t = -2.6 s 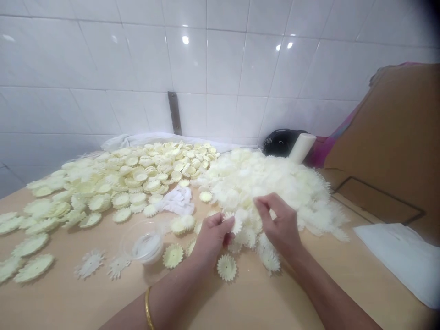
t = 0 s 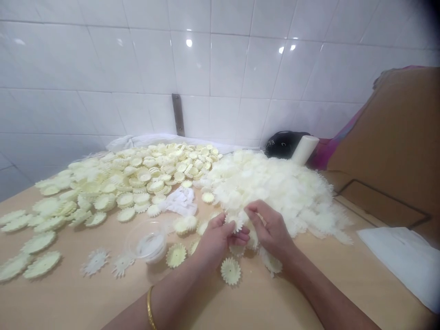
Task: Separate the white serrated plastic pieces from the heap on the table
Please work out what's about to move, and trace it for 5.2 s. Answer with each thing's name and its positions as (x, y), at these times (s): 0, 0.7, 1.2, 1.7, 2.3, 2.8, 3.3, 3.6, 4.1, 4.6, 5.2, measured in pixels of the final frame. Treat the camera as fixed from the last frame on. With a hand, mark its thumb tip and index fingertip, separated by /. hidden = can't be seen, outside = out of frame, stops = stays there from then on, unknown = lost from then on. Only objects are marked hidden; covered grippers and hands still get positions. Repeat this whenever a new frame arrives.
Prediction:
left hand: (238, 222)/(241, 218) (242, 222)/(238, 232) (235, 216)/(233, 229) (242, 221)/(242, 230) (240, 219)/(236, 223) (242, 226)/(235, 227) (242, 221)/(239, 227) (242, 223)/(241, 228) (234, 219)/(228, 225) (236, 219)/(236, 220) (235, 217)/(227, 227)
right hand: (251, 212)/(248, 218) (245, 217)/(243, 226) (238, 224)/(235, 231) (244, 225)/(240, 235) (250, 217)/(250, 225) (240, 227)/(241, 228) (244, 218)/(249, 228) (242, 221)/(247, 226) (275, 195)/(275, 204) (248, 219)/(244, 226) (251, 213)/(250, 217)

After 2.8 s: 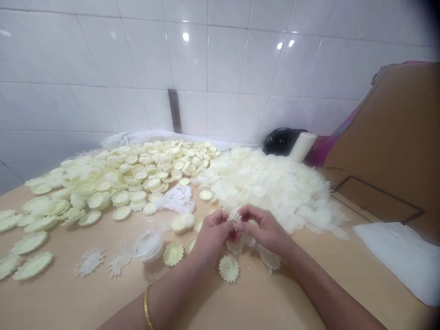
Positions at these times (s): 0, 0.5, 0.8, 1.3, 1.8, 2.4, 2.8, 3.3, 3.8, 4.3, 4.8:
stack of white serrated plastic pieces: (235, 218) (238, 220) (238, 219) (231, 215) (232, 215) (236, 217) (236, 223) (237, 220) (240, 219) (244, 221) (239, 221)
left hand: (241, 223)/(233, 224) (241, 219)/(237, 224) (241, 220)/(239, 225) (232, 216)/(226, 222) (234, 217)/(234, 217) (233, 214)/(225, 225) (236, 214)/(236, 225) (236, 213)/(238, 223) (238, 217)/(239, 224) (240, 217)/(242, 227) (239, 217)/(238, 224)
right hand: (238, 224)/(239, 226) (243, 215)/(247, 225) (241, 218)/(245, 223) (273, 192)/(273, 201) (246, 216)/(243, 223) (250, 210)/(248, 214) (240, 221)/(237, 232) (242, 217)/(242, 224) (244, 212)/(239, 204) (244, 211)/(256, 225) (243, 212)/(246, 225)

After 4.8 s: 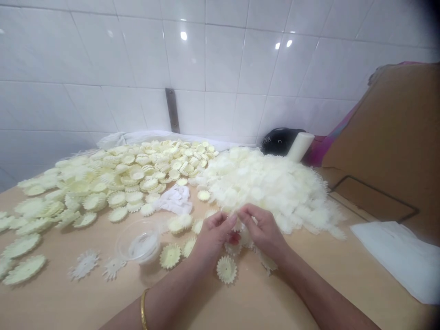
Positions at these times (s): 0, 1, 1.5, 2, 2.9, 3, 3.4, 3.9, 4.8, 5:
right hand: (241, 213)/(244, 226) (241, 216)/(239, 223) (239, 215)/(245, 223) (265, 195)/(265, 205) (240, 219)/(236, 226) (242, 216)/(239, 225) (247, 213)/(245, 220) (244, 218)/(239, 226) stops

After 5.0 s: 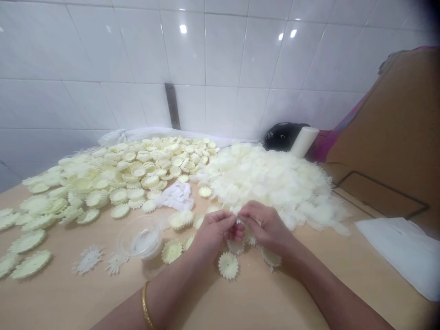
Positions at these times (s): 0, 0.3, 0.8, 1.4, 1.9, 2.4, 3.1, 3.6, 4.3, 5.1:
stack of white serrated plastic pieces: (238, 220) (239, 215) (238, 216) (237, 214) (239, 213) (235, 210) (239, 212) (240, 215) (240, 218) (239, 219)
left hand: (238, 215)/(241, 224) (240, 217)/(244, 226) (242, 218)/(244, 226) (242, 220)/(241, 226) (236, 217)/(235, 226) (230, 217)/(229, 222) (234, 219)/(231, 219) (236, 216)/(238, 222) (240, 217)/(239, 226) (237, 214)/(243, 221)
right hand: (245, 217)/(240, 225) (248, 214)/(244, 224) (245, 218)/(244, 228) (247, 218)/(242, 230) (259, 203)/(258, 211) (271, 193)/(269, 201) (263, 201)/(258, 197) (242, 209)/(254, 221) (245, 207)/(245, 212) (247, 218)/(241, 226)

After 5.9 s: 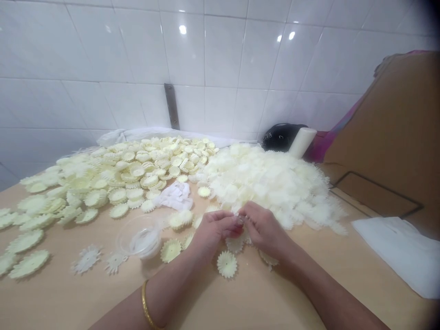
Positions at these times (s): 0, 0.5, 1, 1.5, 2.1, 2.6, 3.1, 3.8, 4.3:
stack of white serrated plastic pieces: (240, 217) (239, 215) (236, 212) (236, 216) (236, 214) (236, 212) (235, 211) (234, 209) (232, 214)
left hand: (240, 219)/(239, 222) (238, 218)/(236, 221) (235, 215)/(232, 221) (238, 216)/(236, 223) (231, 206)/(231, 226) (242, 217)/(235, 226) (235, 213)/(230, 209) (237, 213)/(230, 222) (233, 206)/(239, 225)
right hand: (246, 217)/(242, 226) (252, 207)/(249, 214) (254, 198)/(255, 203) (241, 214)/(245, 224) (245, 207)/(244, 211) (243, 211)/(248, 223) (259, 193)/(252, 186) (239, 210)/(234, 211) (238, 220)/(233, 222)

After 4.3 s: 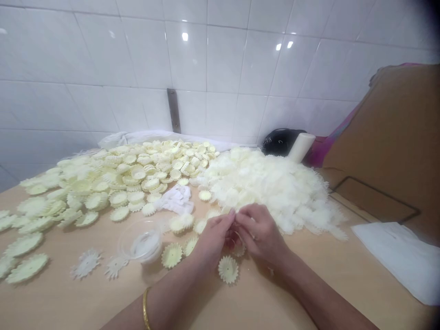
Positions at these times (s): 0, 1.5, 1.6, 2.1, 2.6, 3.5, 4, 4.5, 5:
stack of cream serrated plastic pieces: (228, 270) (228, 270) (228, 270) (228, 270) (228, 270) (228, 270) (230, 229) (228, 212) (234, 211)
left hand: (235, 211)/(241, 230) (230, 209)/(227, 225) (230, 209)/(231, 223) (236, 219)/(234, 210) (236, 222)/(240, 224) (224, 212)/(231, 217) (217, 205)/(218, 213) (226, 208)/(223, 221) (231, 207)/(228, 221)
right hand: (240, 224)/(234, 226) (257, 203)/(254, 207) (251, 208)/(247, 202) (234, 226)/(233, 200) (241, 203)/(243, 186) (247, 215)/(245, 217) (226, 223)/(225, 234) (232, 196)/(231, 209) (236, 197)/(240, 216)

